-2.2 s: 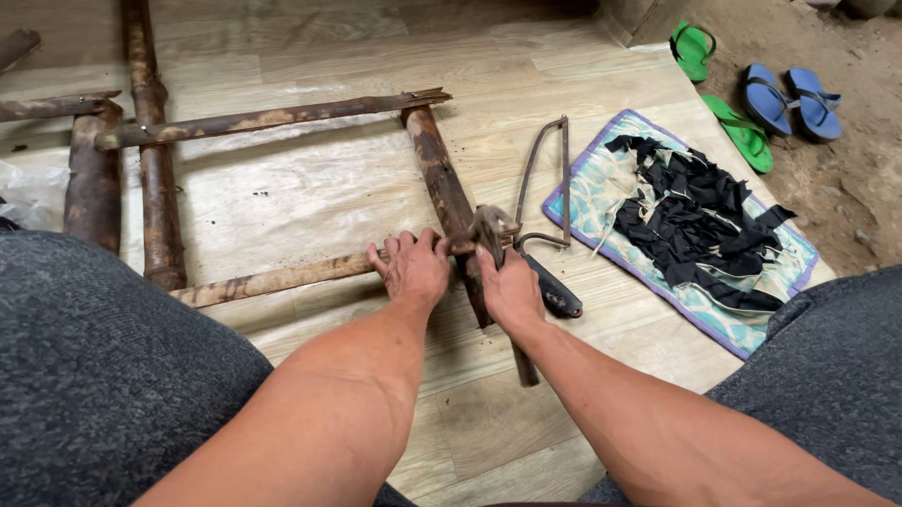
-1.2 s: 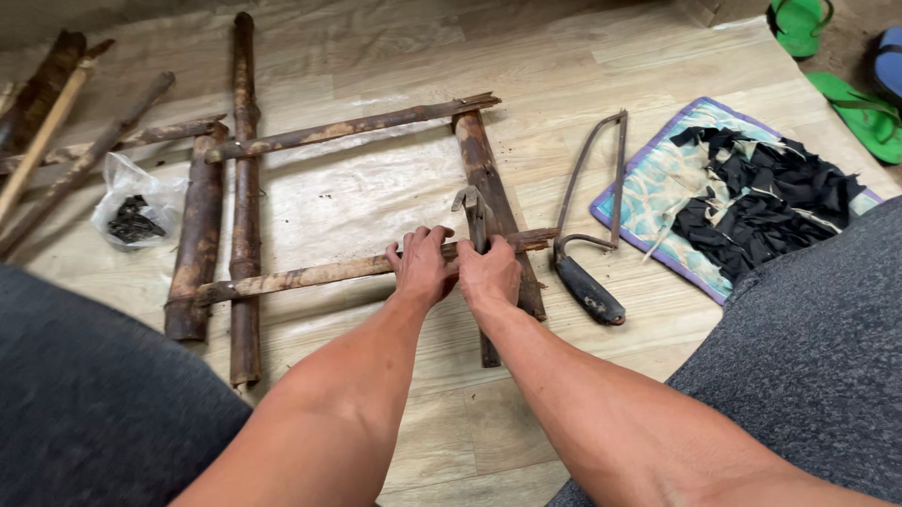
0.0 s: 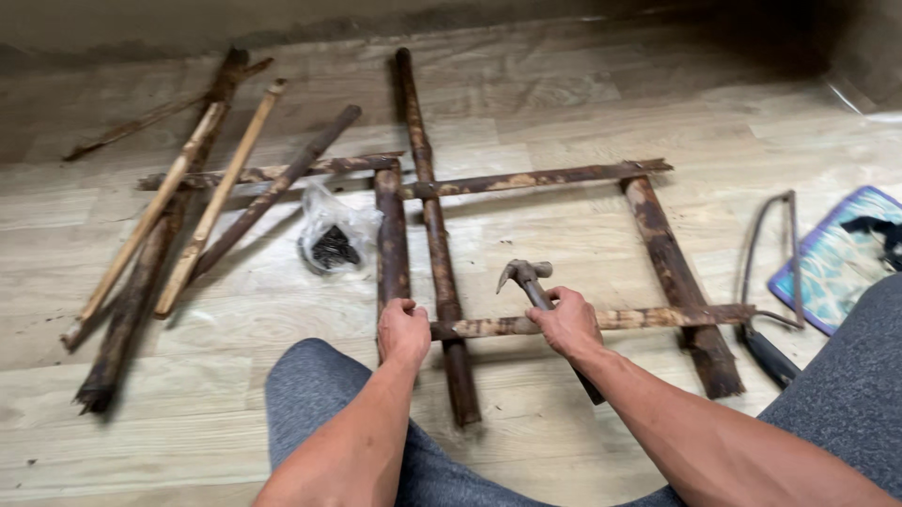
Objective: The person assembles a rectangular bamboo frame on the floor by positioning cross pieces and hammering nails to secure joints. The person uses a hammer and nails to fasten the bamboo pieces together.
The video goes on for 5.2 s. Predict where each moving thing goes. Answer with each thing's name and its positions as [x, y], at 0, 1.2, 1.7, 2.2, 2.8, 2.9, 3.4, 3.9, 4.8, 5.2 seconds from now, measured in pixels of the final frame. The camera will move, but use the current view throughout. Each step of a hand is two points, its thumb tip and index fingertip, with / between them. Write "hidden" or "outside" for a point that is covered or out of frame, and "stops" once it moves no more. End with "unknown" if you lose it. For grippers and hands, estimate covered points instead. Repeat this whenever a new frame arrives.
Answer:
claw hammer: [551, 317] [499, 288] stops
pale mottled bamboo slat: [581, 321] [560, 302] stops
left hand: [419, 304]/[411, 300] [378, 260]/[365, 248] [369, 265]/[358, 253] [371, 255]/[367, 242] [371, 269]/[367, 255] [369, 271]/[367, 260] [362, 267]/[358, 252] [367, 266]/[370, 255] [356, 239]/[352, 236] [361, 245]/[347, 242]
right hand: [529, 312]/[544, 300] [481, 280]/[503, 270] [477, 285]/[498, 275] [477, 284]/[496, 276] [477, 284]/[497, 276] [479, 284]/[498, 277] [478, 286]/[500, 275] [477, 283]/[499, 274] [470, 284]/[487, 279] [472, 281]/[490, 271]

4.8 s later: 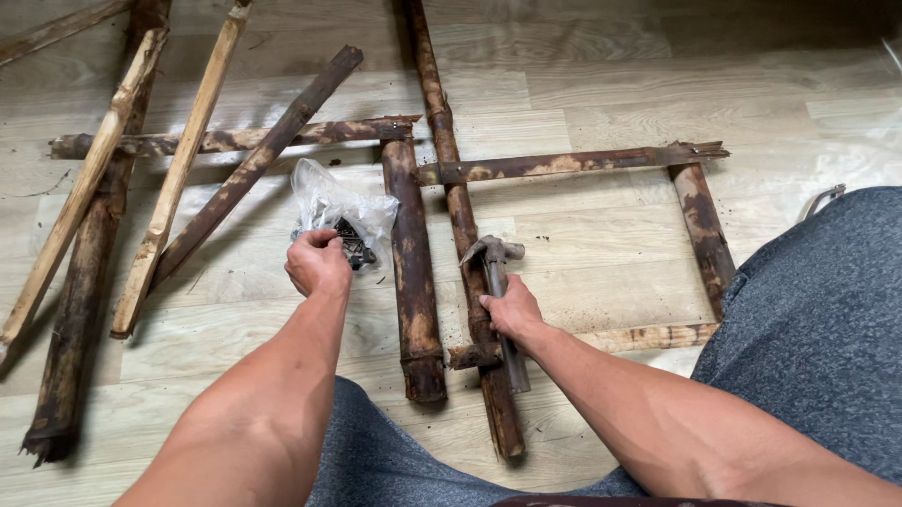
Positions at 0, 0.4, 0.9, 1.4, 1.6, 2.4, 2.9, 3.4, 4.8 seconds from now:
claw hammer: [502, 303] [508, 304] [526, 298] [561, 301] [560, 294] [628, 252] [646, 315] [665, 351] [750, 370]
small metal nail: [340, 239] [341, 248] [398, 282] [442, 275] [443, 274] [420, 206] [494, 267] [538, 291] [687, 296]
left hand: [340, 241]/[333, 236] [347, 249]/[328, 245] [403, 280]/[401, 284] [445, 276]/[446, 281] [449, 279]/[448, 287] [429, 213]/[417, 200] [498, 272]/[496, 273] [538, 294]/[534, 296] [688, 302]/[681, 295]
right hand: [482, 298]/[498, 287] [486, 297]/[504, 281] [498, 276]/[506, 282] [531, 274]/[540, 288] [537, 265]/[541, 278] [603, 226]/[601, 232] [619, 290]/[619, 298] [650, 314]/[648, 323] [732, 328]/[723, 337]

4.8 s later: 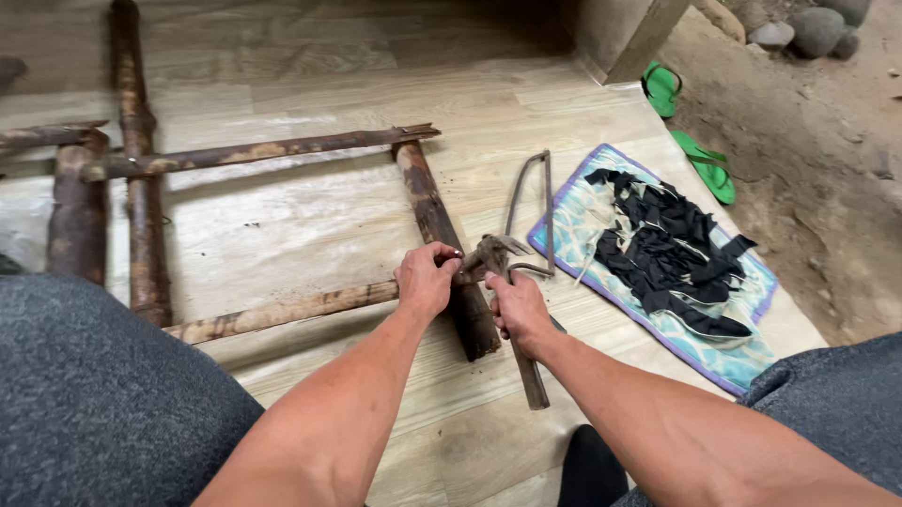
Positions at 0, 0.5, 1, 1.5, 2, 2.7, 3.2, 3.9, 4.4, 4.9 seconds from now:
claw hammer: [513, 313] [515, 304] [516, 299] [518, 289] [516, 296] [513, 273] [517, 273] [519, 277] [515, 272] [514, 297]
left hand: [457, 261]/[454, 258] [455, 268]/[456, 261] [459, 269]/[456, 261] [460, 264]/[455, 257] [460, 267]/[456, 260] [462, 270]/[460, 266] [463, 269]/[462, 265] [444, 273]/[452, 251] stops
right hand: [489, 276]/[490, 289] [490, 267]/[493, 284] [486, 263]/[496, 268] [489, 253]/[497, 262] [482, 261]/[496, 259] [487, 242]/[499, 252] [491, 244]/[500, 258] [488, 259]/[490, 247] [484, 259]/[486, 255] [484, 285]/[497, 281]

